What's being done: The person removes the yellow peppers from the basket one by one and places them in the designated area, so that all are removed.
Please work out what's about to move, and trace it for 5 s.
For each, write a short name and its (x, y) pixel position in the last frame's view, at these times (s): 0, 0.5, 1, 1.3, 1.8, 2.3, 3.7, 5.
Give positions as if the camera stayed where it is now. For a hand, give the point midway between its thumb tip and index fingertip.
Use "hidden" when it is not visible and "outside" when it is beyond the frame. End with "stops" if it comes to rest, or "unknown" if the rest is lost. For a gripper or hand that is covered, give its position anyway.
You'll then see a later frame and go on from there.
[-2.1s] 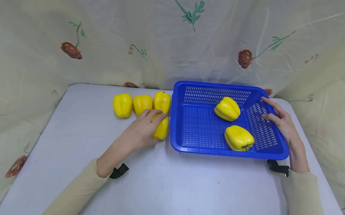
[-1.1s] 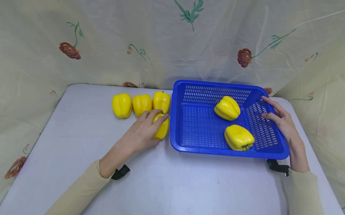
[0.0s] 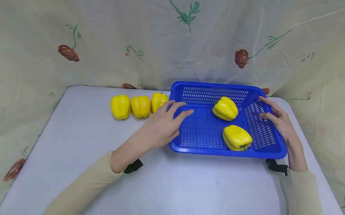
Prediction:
yellow bell pepper: (237, 138) (237, 138) (237, 138) (237, 138) (236, 137) (233, 135) (214, 131) (137, 119)
left hand: (189, 119) (213, 130) (227, 136) (231, 138) (231, 138) (233, 134) (219, 134) (146, 120)

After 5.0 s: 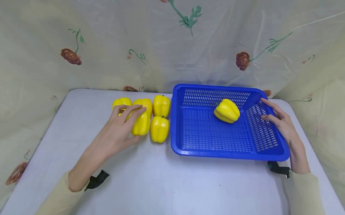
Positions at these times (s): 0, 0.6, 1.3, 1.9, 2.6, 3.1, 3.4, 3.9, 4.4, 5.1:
yellow bell pepper: (140, 122) (140, 131) stops
left hand: (148, 122) (147, 130) (149, 132) (150, 132) (180, 117) (201, 109) (215, 105) (231, 110) (242, 113) (232, 118)

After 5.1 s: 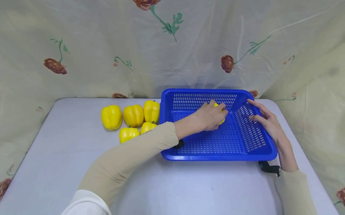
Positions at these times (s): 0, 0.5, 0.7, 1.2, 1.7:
yellow bell pepper: (216, 113) (212, 118) (212, 118) (214, 110) (182, 94)
left hand: (222, 120) (218, 126) (218, 124) (219, 120) (191, 102)

